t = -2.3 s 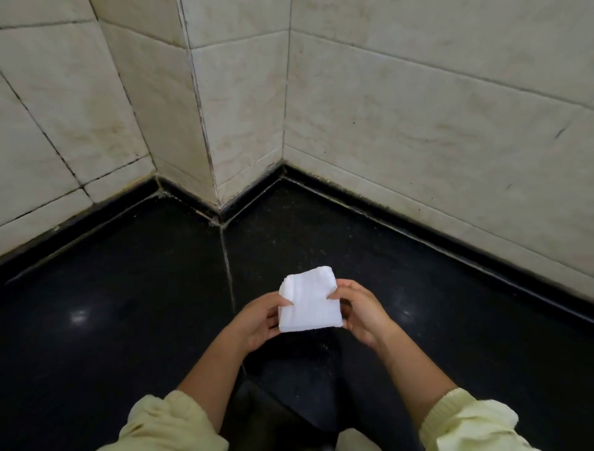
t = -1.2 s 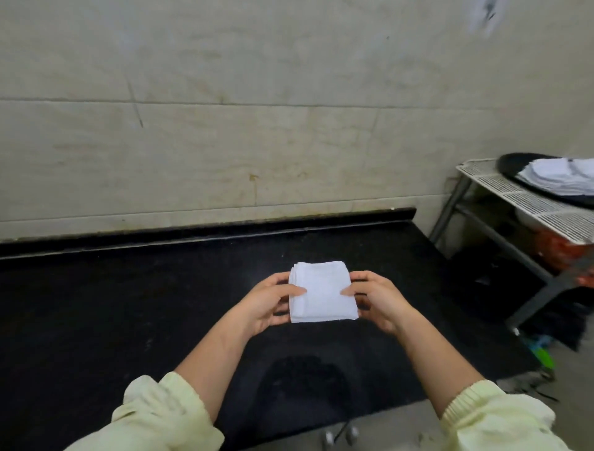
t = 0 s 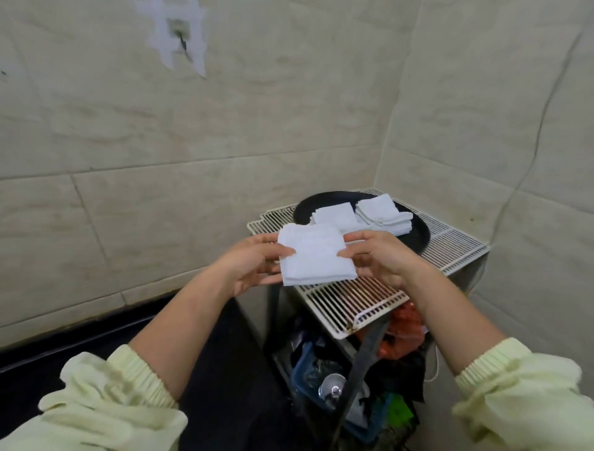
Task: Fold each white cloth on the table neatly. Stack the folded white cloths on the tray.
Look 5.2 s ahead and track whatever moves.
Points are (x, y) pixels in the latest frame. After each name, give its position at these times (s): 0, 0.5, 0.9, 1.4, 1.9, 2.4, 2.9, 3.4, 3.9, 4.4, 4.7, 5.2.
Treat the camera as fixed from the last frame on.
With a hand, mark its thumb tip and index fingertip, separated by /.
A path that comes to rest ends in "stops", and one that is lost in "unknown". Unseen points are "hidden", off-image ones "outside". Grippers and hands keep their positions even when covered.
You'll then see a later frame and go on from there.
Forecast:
white cloth: (316, 254) (365, 202) (362, 202) (356, 209) (353, 210) (354, 219) hidden hidden hidden hidden hidden hidden
left hand: (294, 253)/(293, 240) (340, 211)/(337, 204) (337, 210)/(333, 206) (332, 223)/(325, 218) (310, 221)/(303, 219) (126, 346)/(119, 343) unknown
right hand: (338, 255)/(337, 240) (368, 206)/(364, 197) (363, 208)/(359, 200) (358, 221)/(354, 214) (353, 201)/(347, 193) (173, 325)/(170, 307) unknown

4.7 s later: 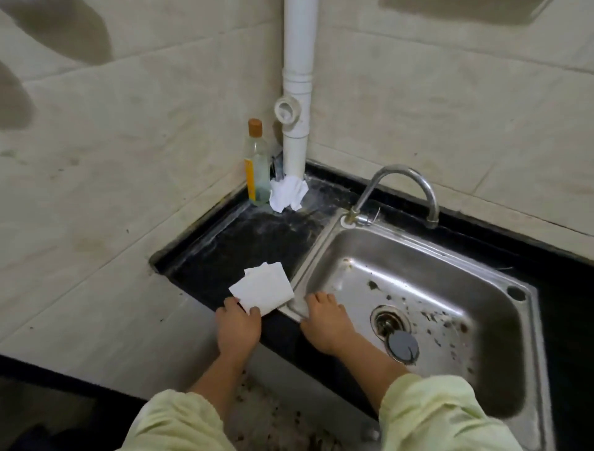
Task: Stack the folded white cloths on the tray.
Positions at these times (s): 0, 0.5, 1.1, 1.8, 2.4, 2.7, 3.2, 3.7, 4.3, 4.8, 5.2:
white cloth: (263, 288) (266, 288) (388, 286) outside outside outside outside hidden outside outside outside
left hand: (253, 307)/(238, 302) (248, 286)/(247, 295) (375, 269)/(371, 269) outside outside outside outside outside outside outside outside
right hand: (303, 315)/(305, 294) (286, 298)/(288, 291) (419, 302)/(426, 304) outside outside outside unknown

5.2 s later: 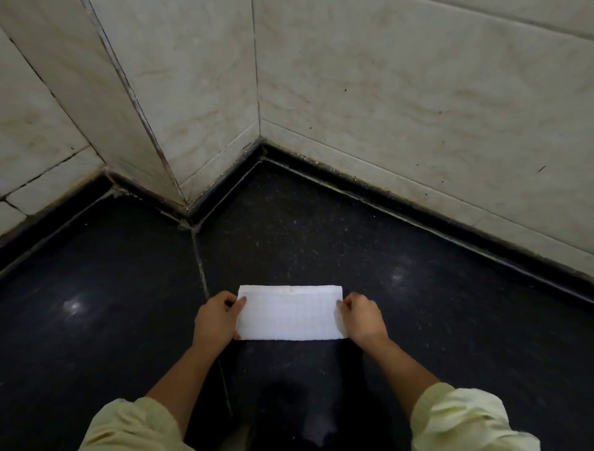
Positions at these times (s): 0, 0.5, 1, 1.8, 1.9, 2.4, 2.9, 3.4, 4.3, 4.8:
white cloth: (291, 313) (291, 314) (295, 320) (295, 318) (296, 318) (284, 319) (255, 320) (259, 319) (264, 325) (302, 332)
left hand: (244, 296)/(240, 305) (245, 319)/(232, 312) (243, 335)/(237, 322) (255, 337)/(254, 321) (255, 338)/(254, 321) (254, 338)/(251, 315) (246, 336)/(246, 312) (236, 316)/(235, 302) (238, 349)/(237, 331) (283, 340)/(287, 340)
right hand: (342, 298)/(345, 307) (338, 321)/(346, 335) (345, 333)/(353, 338) (336, 320)/(348, 320) (339, 318)/(352, 315) (314, 303)/(322, 284) (264, 318)/(259, 304) (259, 315)/(253, 313) (283, 320)/(284, 316) (320, 327)/(319, 318)

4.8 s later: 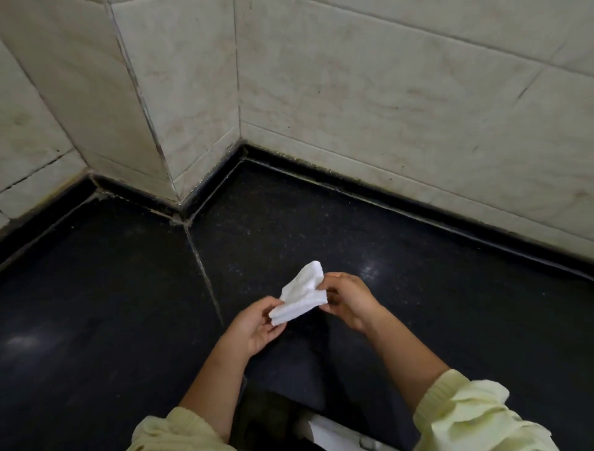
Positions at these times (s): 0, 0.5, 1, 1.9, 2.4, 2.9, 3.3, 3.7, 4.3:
white cloth: (301, 295) (431, 347) outside outside outside outside outside outside outside
left hand: (284, 305)/(287, 306) (399, 340)/(403, 318) outside outside outside outside outside outside outside
right hand: (317, 286)/(314, 280) (450, 355)/(445, 338) outside outside outside outside outside outside outside

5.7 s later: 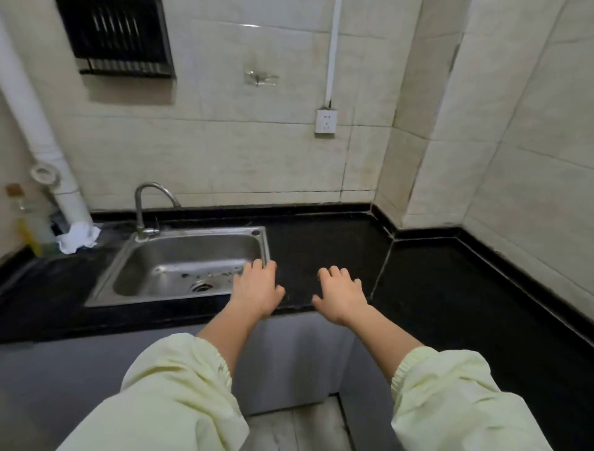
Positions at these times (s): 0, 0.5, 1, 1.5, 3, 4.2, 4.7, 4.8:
white cloth: (78, 238) (78, 238) (78, 238) (78, 238) (148, 205) (465, 309) (589, 366) outside
left hand: (280, 284)/(272, 268) (190, 245)/(180, 237) (112, 227)/(106, 224) (72, 244)/(69, 243) (123, 193)/(121, 205) (438, 283)/(432, 294) (548, 329)/(553, 324) (571, 332)/(583, 332)
right hand: (313, 293)/(320, 275) (219, 251)/(224, 238) (142, 232)/(146, 223) (102, 241)/(107, 235) (165, 193)/(169, 194) (513, 302)/(515, 301) outside outside

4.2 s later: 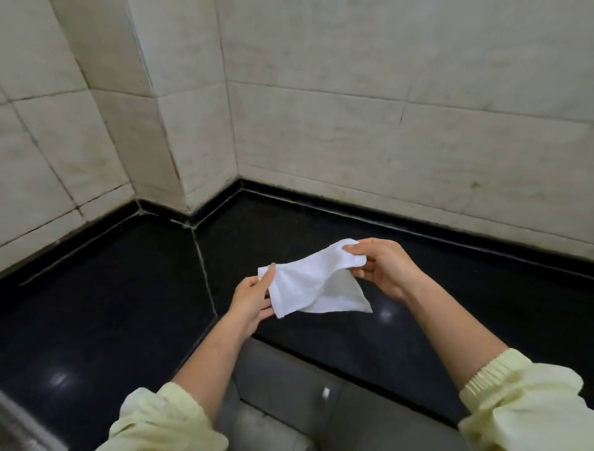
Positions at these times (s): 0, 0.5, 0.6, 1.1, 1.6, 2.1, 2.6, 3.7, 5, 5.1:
white cloth: (316, 281) (385, 249) (398, 241) (415, 260) (408, 310) (413, 301) (410, 297) (408, 296) (391, 289) (385, 287)
left hand: (276, 268)/(275, 278) (353, 237)/(350, 230) (362, 230)/(366, 224) (377, 254)/(381, 246) (374, 316)/(371, 319) (364, 300)/(372, 305) (375, 279)/(373, 280) (374, 294)/(359, 292) (367, 295)/(358, 298) (366, 293)/(358, 298)
right hand: (346, 251)/(347, 249) (430, 242)/(428, 239) (441, 241)/(438, 236) (459, 268)/(452, 263) (460, 348)/(438, 346) (451, 328)/(446, 336) (449, 304)/(453, 322) (445, 315)/(462, 331) (409, 279)/(412, 278) (393, 279)/(398, 277)

